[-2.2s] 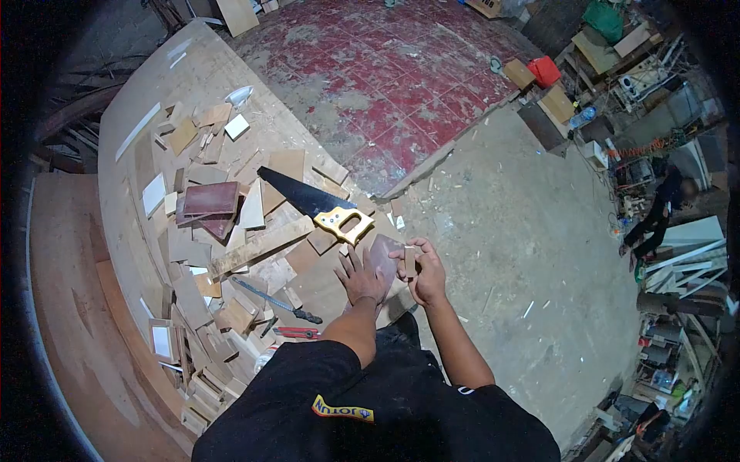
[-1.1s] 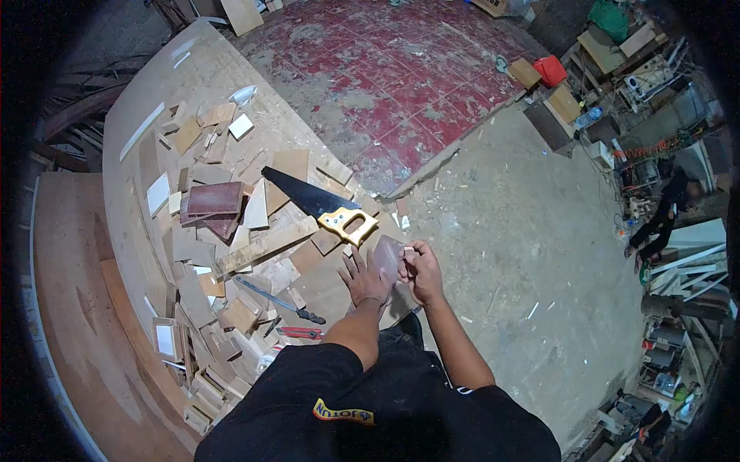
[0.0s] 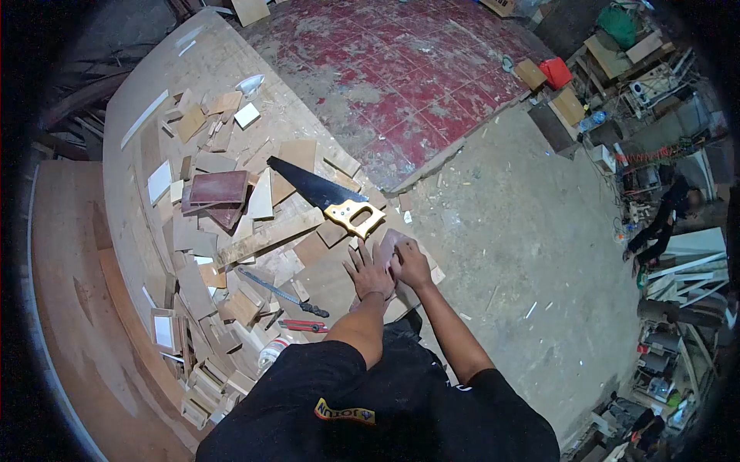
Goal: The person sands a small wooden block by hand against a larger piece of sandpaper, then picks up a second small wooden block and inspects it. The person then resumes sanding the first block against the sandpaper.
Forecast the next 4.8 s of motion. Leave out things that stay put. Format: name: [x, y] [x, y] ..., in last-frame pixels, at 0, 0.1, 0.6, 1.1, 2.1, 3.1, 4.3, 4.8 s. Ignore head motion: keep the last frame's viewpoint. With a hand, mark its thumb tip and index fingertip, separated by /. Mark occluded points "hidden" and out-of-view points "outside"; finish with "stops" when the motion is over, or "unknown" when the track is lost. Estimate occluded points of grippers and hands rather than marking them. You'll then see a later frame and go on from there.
right hand: [395, 257]/[398, 245] [390, 256]/[393, 245] [391, 250]/[388, 238] [394, 258]/[396, 251] [388, 241]/[391, 236] [391, 239]/[393, 233] [387, 240]/[391, 236] [391, 251]/[394, 244]

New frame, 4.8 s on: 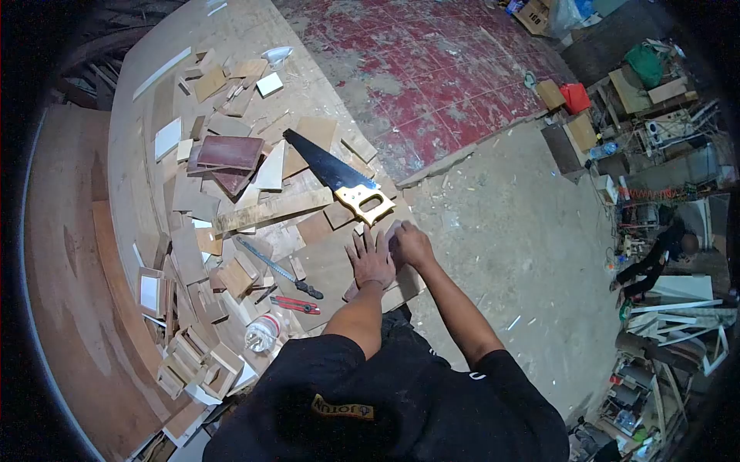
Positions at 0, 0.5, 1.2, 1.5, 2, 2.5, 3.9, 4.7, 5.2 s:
small wooden block: [398, 234] [399, 241] [398, 244] [398, 245] [398, 247] [400, 246] [415, 238] [398, 252] [399, 255]
right hand: [396, 242]/[400, 236] [398, 247]/[402, 243] [395, 234]/[398, 228] [400, 253]/[406, 249] [400, 249]/[404, 248] [402, 248]/[404, 242] [409, 239]/[416, 223] [399, 249]/[402, 247] [402, 254]/[405, 253]

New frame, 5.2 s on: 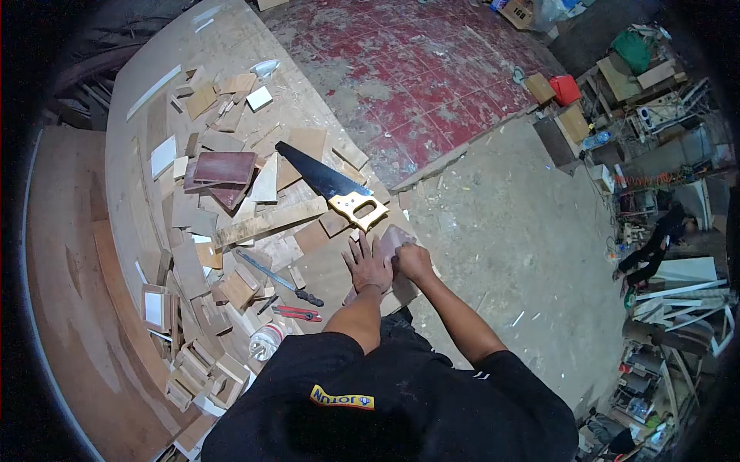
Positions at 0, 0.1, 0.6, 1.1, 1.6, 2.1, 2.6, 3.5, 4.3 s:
small wooden block: [395, 259] [392, 250] [393, 248] [396, 251] [399, 254] [402, 258] [428, 230] [421, 251] [426, 259]
right hand: [398, 258]/[402, 257] [394, 246]/[397, 245] [393, 244]/[398, 242] [397, 249]/[401, 247] [397, 250]/[399, 251] [400, 259]/[405, 254] [420, 237]/[429, 220] [427, 235]/[415, 236] [434, 246]/[428, 244]

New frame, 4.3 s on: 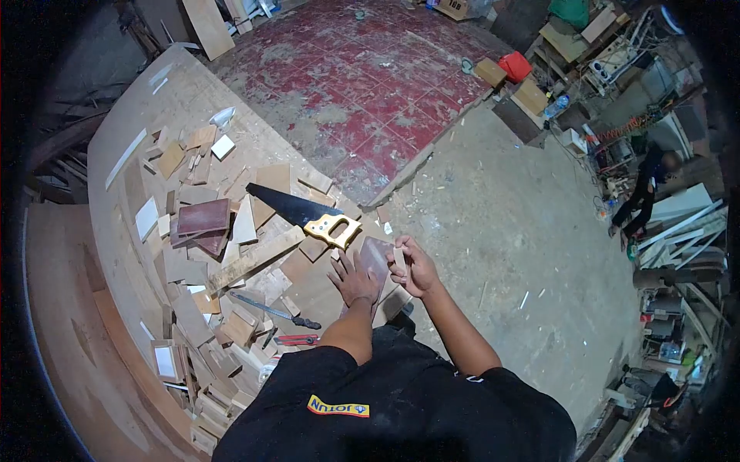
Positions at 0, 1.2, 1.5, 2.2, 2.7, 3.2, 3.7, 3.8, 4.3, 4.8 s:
small wooden block: [400, 260] [408, 263] [406, 261] [397, 255] [382, 248] stops
right hand: [404, 246]/[399, 245] [409, 247]/[406, 248] [408, 243]/[406, 245] [399, 240]/[396, 237] [383, 251]/[380, 235] [380, 254]/[385, 247] [387, 250]/[376, 241] stops

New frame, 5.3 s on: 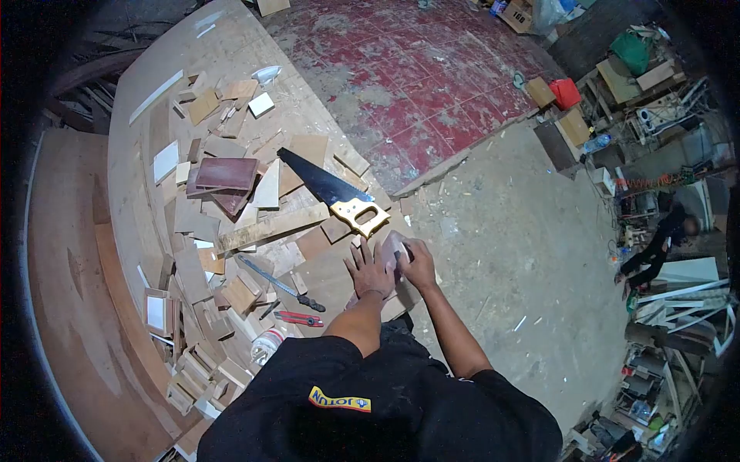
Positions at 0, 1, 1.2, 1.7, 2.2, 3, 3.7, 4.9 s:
small wooden block: [405, 251] [389, 245] [390, 244] [390, 245] [391, 246] hidden hidden [395, 262]
right hand: [403, 252]/[406, 240] [388, 247]/[392, 235] [389, 245]/[394, 237] [388, 243]/[394, 237] [391, 243]/[394, 234] [390, 244]/[392, 234] [391, 249]/[394, 241] [393, 263]/[399, 260]

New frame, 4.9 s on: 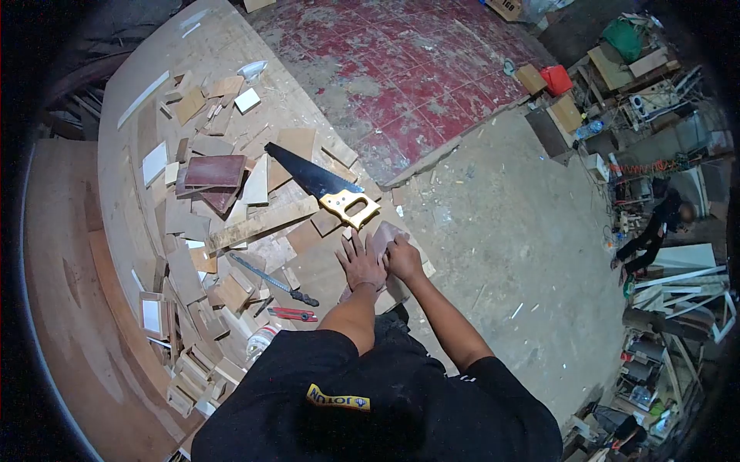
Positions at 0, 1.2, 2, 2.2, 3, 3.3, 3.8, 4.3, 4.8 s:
right hand: [386, 254]/[391, 250] [381, 240]/[385, 234] [381, 238]/[385, 234] [387, 258]/[391, 253] [387, 258]/[391, 250] [380, 234]/[384, 228] [385, 251]/[390, 245] [388, 255]/[393, 251] [383, 244]/[387, 239]

